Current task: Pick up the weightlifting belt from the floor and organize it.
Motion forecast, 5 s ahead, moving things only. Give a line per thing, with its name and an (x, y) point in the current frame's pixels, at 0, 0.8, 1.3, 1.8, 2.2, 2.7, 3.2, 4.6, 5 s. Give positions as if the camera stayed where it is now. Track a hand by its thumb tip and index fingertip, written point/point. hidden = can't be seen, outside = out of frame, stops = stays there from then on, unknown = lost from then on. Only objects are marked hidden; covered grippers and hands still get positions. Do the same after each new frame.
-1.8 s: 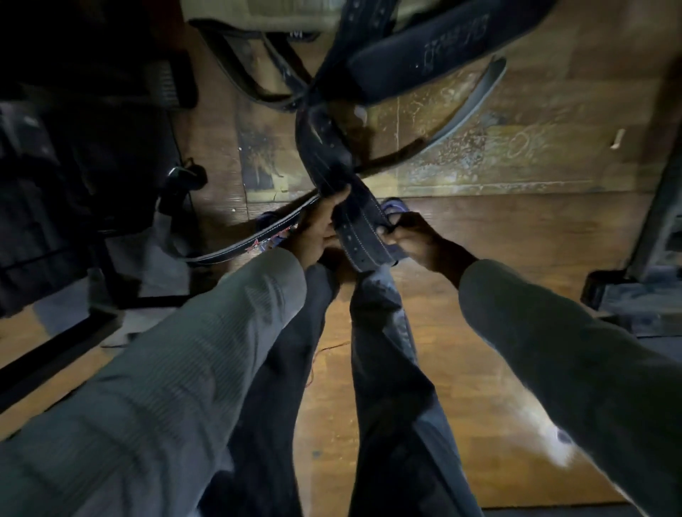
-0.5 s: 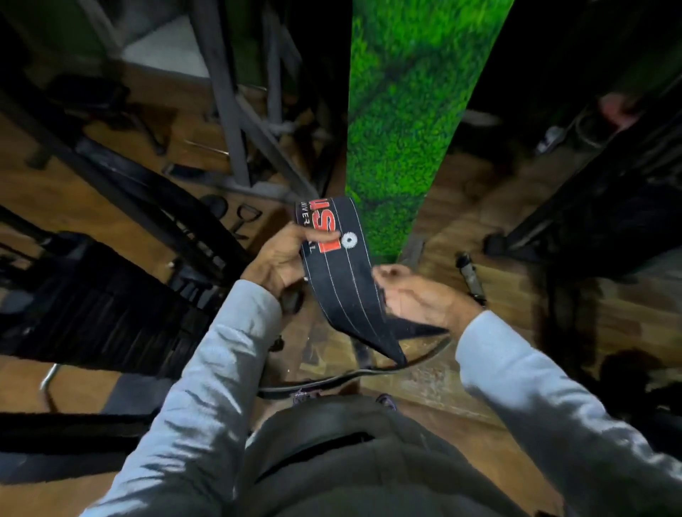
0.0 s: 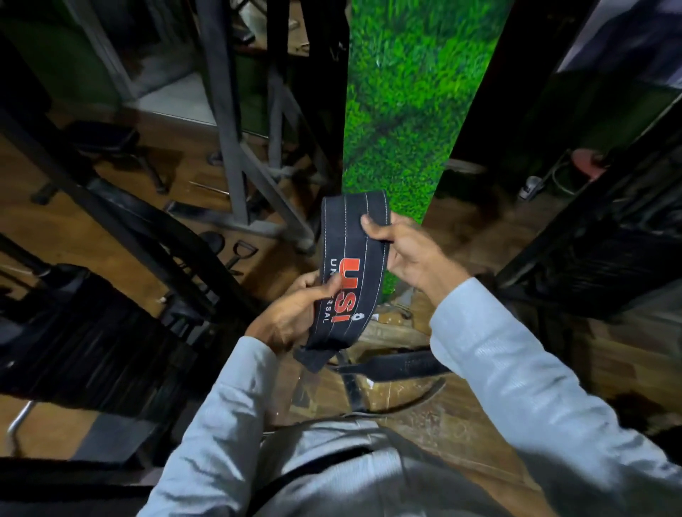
black USI weightlifting belt: (350, 272) (351, 286) (346, 277) (342, 295) (323, 299) (306, 324) (325, 300) outside outside
left hand: (350, 283)/(358, 278) (350, 308)/(357, 281) (343, 292)/(339, 269) (343, 307)/(338, 285) (330, 302)/(325, 281) (320, 307)/(315, 288) (329, 307)/(328, 284) outside outside
right hand: (356, 230)/(357, 219) (365, 259)/(371, 237) (380, 243)/(401, 218) (357, 240)/(386, 202) (333, 214)/(382, 190) (291, 278)/(306, 216) (368, 199)/(364, 225) outside outside

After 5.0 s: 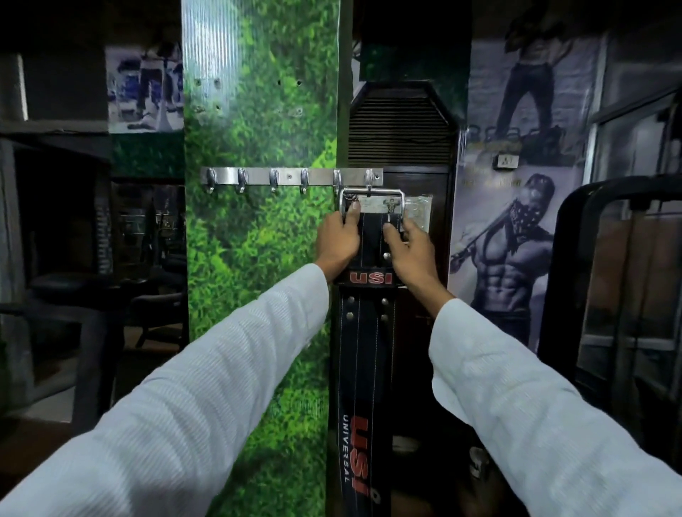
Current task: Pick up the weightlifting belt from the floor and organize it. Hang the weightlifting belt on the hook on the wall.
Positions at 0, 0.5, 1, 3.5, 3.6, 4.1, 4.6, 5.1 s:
black USI weightlifting belt: (368, 357) (344, 368) outside stops
left hand: (356, 201)/(354, 232) (341, 270)/(345, 293) outside unknown
right hand: (386, 225)/(383, 223) (397, 294)/(397, 304) (323, 504)/(326, 508) unknown

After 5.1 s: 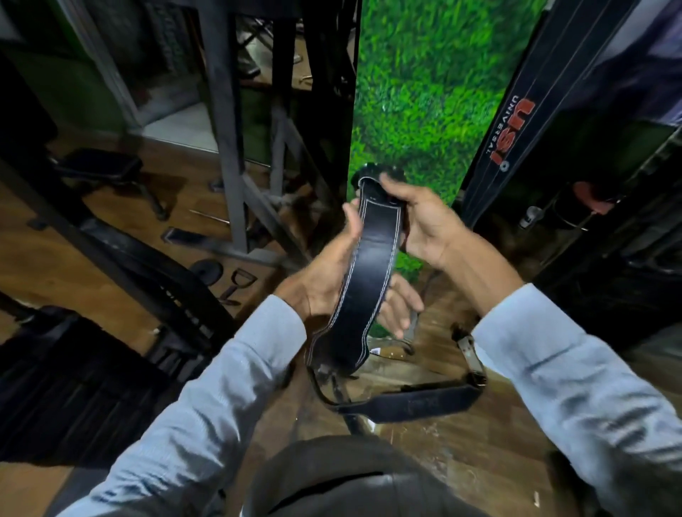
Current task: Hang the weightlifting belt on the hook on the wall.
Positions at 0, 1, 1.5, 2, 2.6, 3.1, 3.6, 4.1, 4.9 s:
black leather Tenstar belt: (360, 282) (348, 322) (342, 327) (342, 316) (419, 197) (561, 35) (561, 42) (474, 162) (474, 162)
left hand: (362, 209)/(422, 290) (407, 290)/(397, 249) (378, 286)/(387, 242) (392, 271)/(394, 221) outside/(459, 0) outside outside outside (370, 333)/(372, 329)
right hand: (378, 175)/(357, 194) (385, 258)/(387, 207) (391, 291)/(389, 255) (385, 206)/(401, 208) (474, 23)/outside outside outside outside (395, 351)/(392, 352)

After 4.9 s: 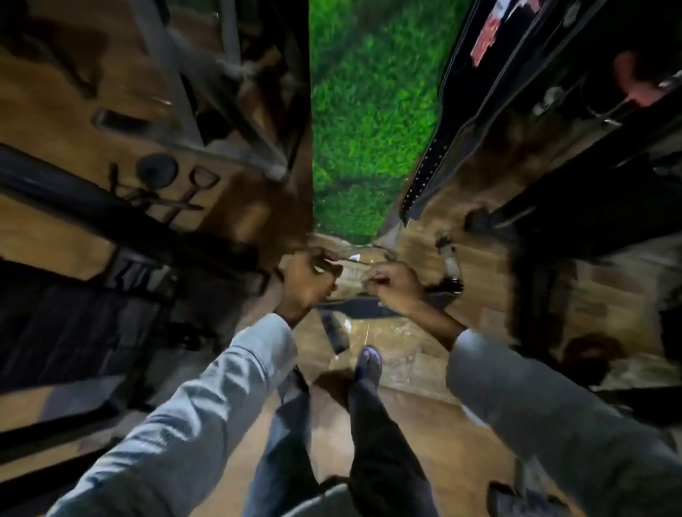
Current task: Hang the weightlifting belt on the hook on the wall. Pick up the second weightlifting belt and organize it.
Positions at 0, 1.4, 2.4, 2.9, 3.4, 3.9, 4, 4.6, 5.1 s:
black leather Tenstar belt with loose loop: hidden (323, 335) (317, 336) (322, 243) (233, 260) (280, 187) (276, 193) (288, 246) (299, 249)
left hand: (336, 271)/(338, 267) (301, 368)/(303, 374) (311, 279)/(324, 282) (339, 251)/(355, 227) (182, 151)/(204, 133) (266, 277)/(294, 232) (285, 264)/(298, 227) (126, 34)/(294, 115) (214, 119)/(301, 152)
right hand: (367, 288)/(362, 290) (328, 345)/(329, 346) (316, 340)/(306, 307) (360, 175)/(357, 213) (254, 286)/(240, 264) (276, 53)/(266, 87) (258, 150)/(264, 119) (333, 133)/(297, 183) (303, 230)/(303, 227)

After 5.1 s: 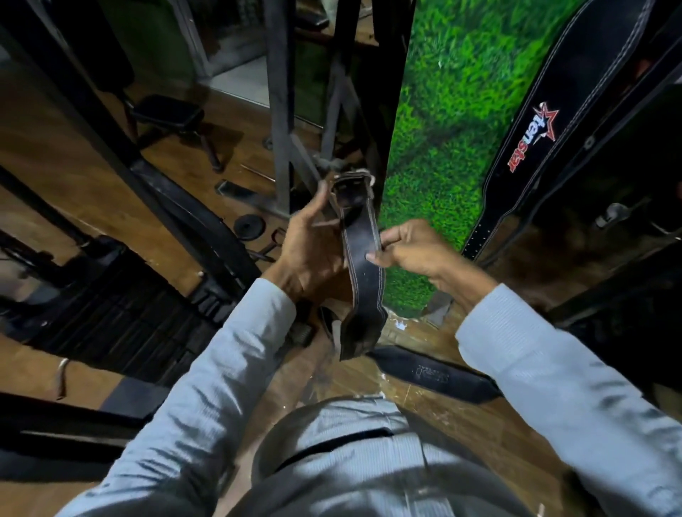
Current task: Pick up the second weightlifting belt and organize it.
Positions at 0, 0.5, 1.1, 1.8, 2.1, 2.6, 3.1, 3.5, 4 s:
black leather Tenstar belt with loose loop: (362, 272) (356, 269) (349, 274) (361, 273) (375, 255) (455, 134) (550, 35) (537, 56) (499, 127)
left hand: (333, 182)/(375, 210) (381, 221)/(387, 213) (377, 224)/(382, 218) (392, 212)/(398, 209) (424, 171)/(430, 167) outside outside outside (524, 73)/(539, 49)
right hand: (367, 260)/(367, 258) (408, 193)/(396, 192) (425, 128)/(382, 166) (385, 128)/(397, 172) (408, 93)/(416, 132) outside outside outside outside

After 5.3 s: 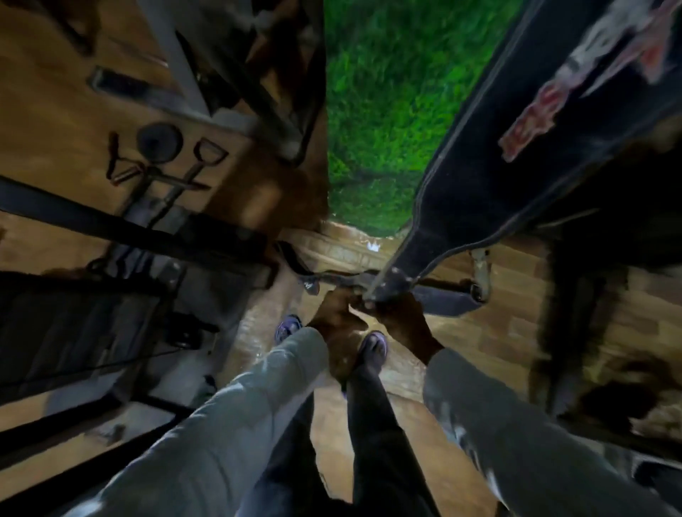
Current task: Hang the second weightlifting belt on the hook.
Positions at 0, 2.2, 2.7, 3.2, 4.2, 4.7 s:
black Iron Blast belt with tan lining: (336, 254) hidden hidden (239, 125) outside outside

